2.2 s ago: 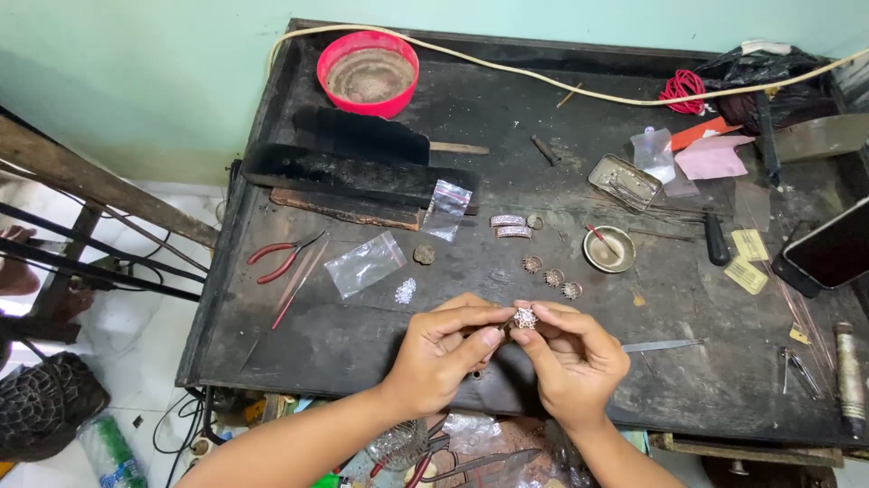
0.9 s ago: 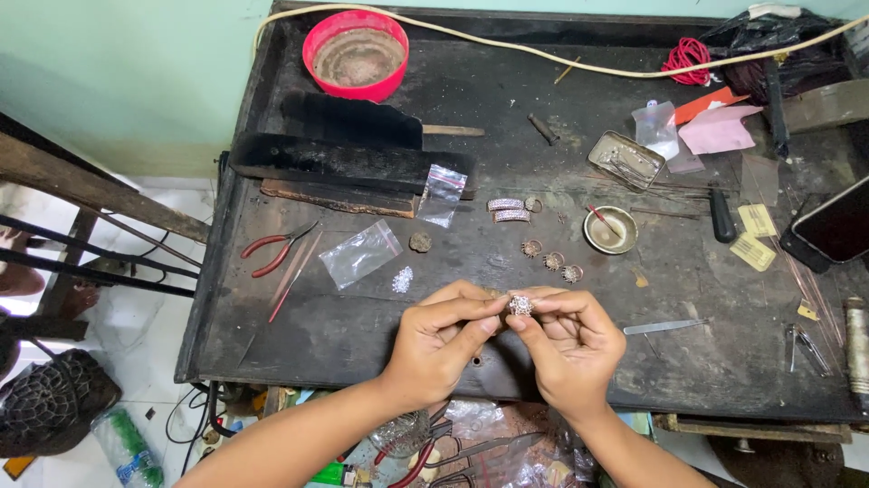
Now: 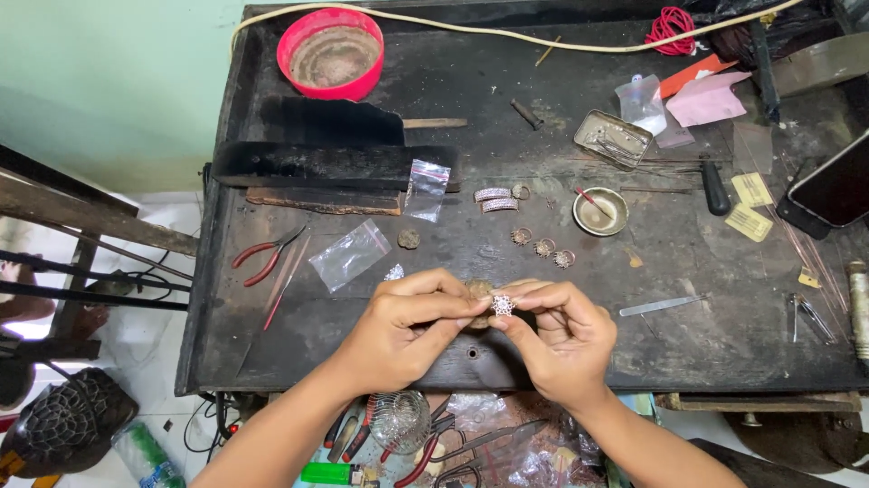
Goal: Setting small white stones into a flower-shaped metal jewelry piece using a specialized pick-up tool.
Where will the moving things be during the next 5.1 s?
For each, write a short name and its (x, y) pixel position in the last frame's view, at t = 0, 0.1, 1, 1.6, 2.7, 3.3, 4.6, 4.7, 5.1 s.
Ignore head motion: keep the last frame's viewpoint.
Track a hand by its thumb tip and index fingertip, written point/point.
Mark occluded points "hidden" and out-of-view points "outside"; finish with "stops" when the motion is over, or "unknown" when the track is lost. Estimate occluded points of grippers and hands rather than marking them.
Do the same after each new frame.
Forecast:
flower-shaped metal ring with white stones: (502, 305) (500, 306) (486, 278) stops
small thin stone pick-up tool: hidden hidden (384, 258) hidden (375, 282) (377, 281) (467, 283) stops
left hand: (466, 315)/(487, 303) (464, 316)/(487, 304) (372, 274)/(384, 261) (373, 271)/(394, 248) (364, 297)/(374, 288) (365, 301)/(375, 292) (451, 295)/(471, 276) stops
right hand: (498, 319)/(520, 310) (497, 319)/(517, 310) (484, 290)/(499, 282) (483, 292)/(500, 282) (484, 291)/(503, 282) (483, 294)/(501, 286) (485, 292)/(497, 279) stops

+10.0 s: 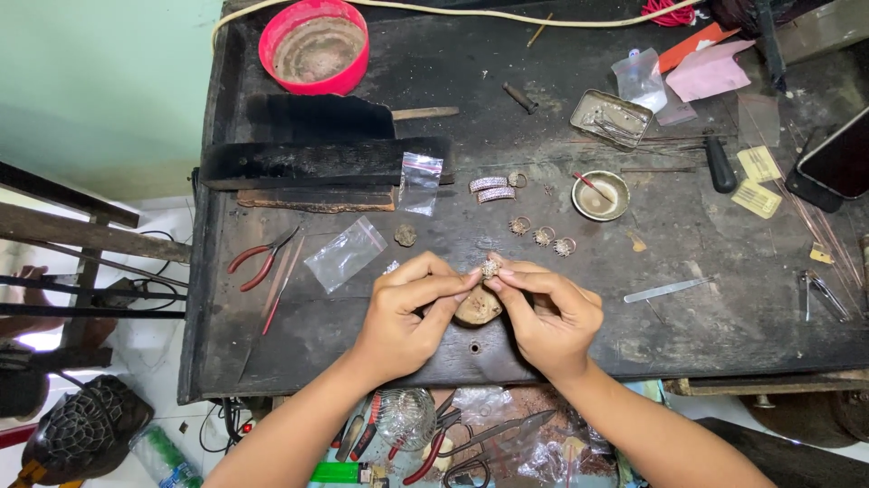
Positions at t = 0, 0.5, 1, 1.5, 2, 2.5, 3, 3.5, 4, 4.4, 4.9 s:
flower-shaped metal ring with white stones: (489, 268) (487, 274) (488, 274) (494, 271) (496, 277) (500, 293) (502, 297) (499, 301) (495, 302) (492, 293) (496, 287)
left hand: (464, 284)/(480, 281) (454, 285)/(477, 286) (444, 292)/(469, 292) (455, 289)/(475, 272) (469, 306)/(481, 273) (477, 316)/(489, 292) (475, 314)/(490, 296) (465, 317)/(486, 303) (458, 313)/(481, 312) (427, 276)/(442, 253) (387, 248)/(402, 236)
right hand: (491, 277)/(503, 281) (486, 283)/(500, 285) (488, 285)/(501, 283) (490, 284)/(504, 261) (501, 291)/(513, 275) (502, 297)/(512, 301) (506, 297)/(512, 302) (501, 299)/(511, 309) (487, 301)/(502, 312) (497, 302)/(503, 288) (503, 299)/(511, 281)

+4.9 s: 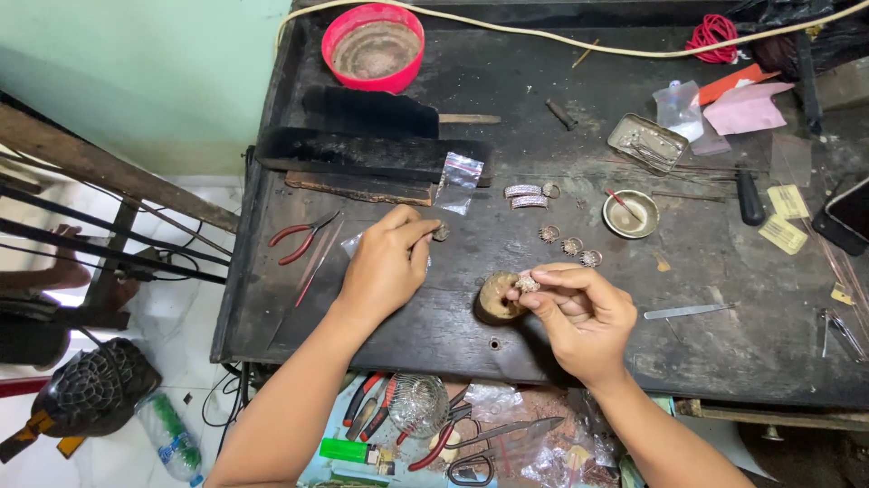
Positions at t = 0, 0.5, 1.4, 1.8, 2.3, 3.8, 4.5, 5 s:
flower-shaped metal ring with white stones: (525, 283) (522, 286) (513, 283) (513, 282) (509, 282) (506, 281) stops
small thin stone pick-up tool: hidden hidden (403, 268) (405, 267) (406, 267) (485, 288) hidden hidden
left hand: (424, 237)/(439, 228) (411, 252)/(438, 237) (390, 277)/(402, 268) (393, 276)/(402, 268) (394, 279)/(406, 271) (466, 294)/(491, 276) (469, 299)/(496, 284) (468, 299)/(492, 283)
right hand: (532, 295)/(540, 279) (525, 299)/(536, 282) (508, 298)/(522, 277) (508, 297)/(522, 278) (506, 299)/(518, 278) (504, 297)/(513, 276) stops

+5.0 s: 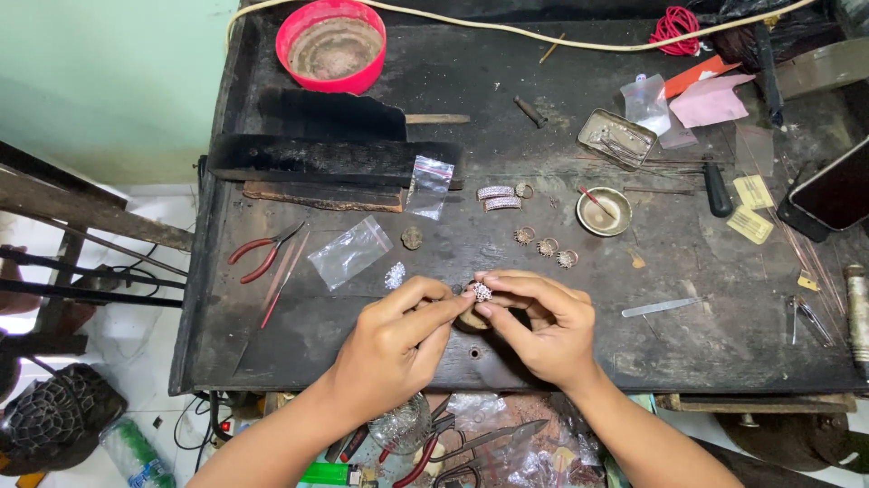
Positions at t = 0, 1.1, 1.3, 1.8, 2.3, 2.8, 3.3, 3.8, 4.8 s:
flower-shaped metal ring with white stones: (481, 291) (480, 291) (479, 292) (478, 293) (483, 293) (489, 293) (503, 297) (499, 300) (505, 313)
left hand: (445, 315)/(470, 297) (442, 308)/(468, 298) (440, 305)/(466, 297) (437, 302)/(463, 300) (457, 299)/(472, 303) (466, 307)/(478, 293) (477, 326)/(488, 296) (477, 324)/(489, 302) (477, 326)/(487, 326)
right hand: (482, 306)/(488, 284) (481, 307)/(487, 283) (479, 308)/(487, 284) (479, 308)/(487, 286) (481, 308)/(491, 287) (486, 307)/(497, 287) (498, 307)/(515, 295) (494, 310)/(509, 310) (507, 317)/(519, 328)

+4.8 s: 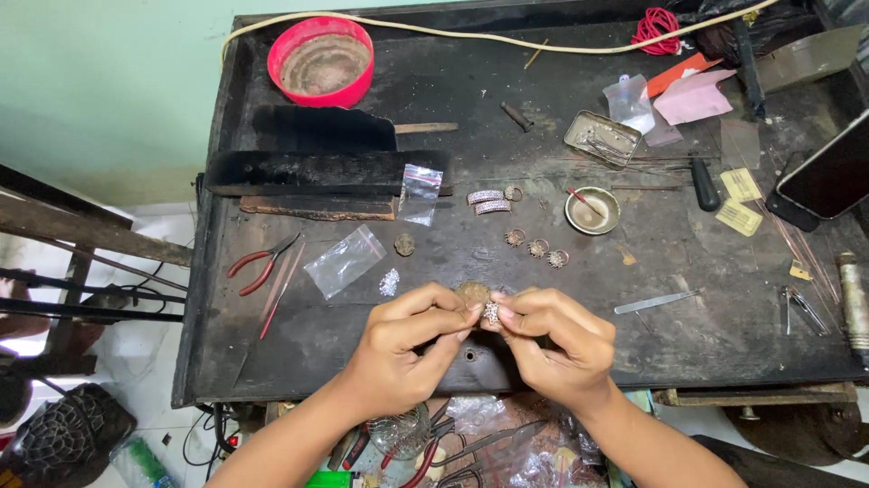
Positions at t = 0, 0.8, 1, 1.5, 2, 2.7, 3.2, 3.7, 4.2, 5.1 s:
flower-shaped metal ring with white stones: (492, 312) (483, 317) (491, 313) (498, 310) (521, 264) (505, 266) (502, 267) (497, 270) (497, 272) (496, 279)
left hand: (464, 325)/(473, 324) (448, 324)/(465, 309) (421, 286)/(434, 266) (405, 255)/(420, 242) (387, 261)/(406, 248) (363, 289)/(385, 269) (363, 299)/(373, 290) stops
right hand: (494, 315)/(505, 325) (484, 321)/(499, 324) (491, 320)/(503, 311) (511, 318)/(511, 306) (524, 278)/(535, 261) (507, 285)/(519, 264) (504, 285)/(516, 266) (500, 289)/(513, 270) (501, 289)/(512, 273) (493, 293)/(511, 267)

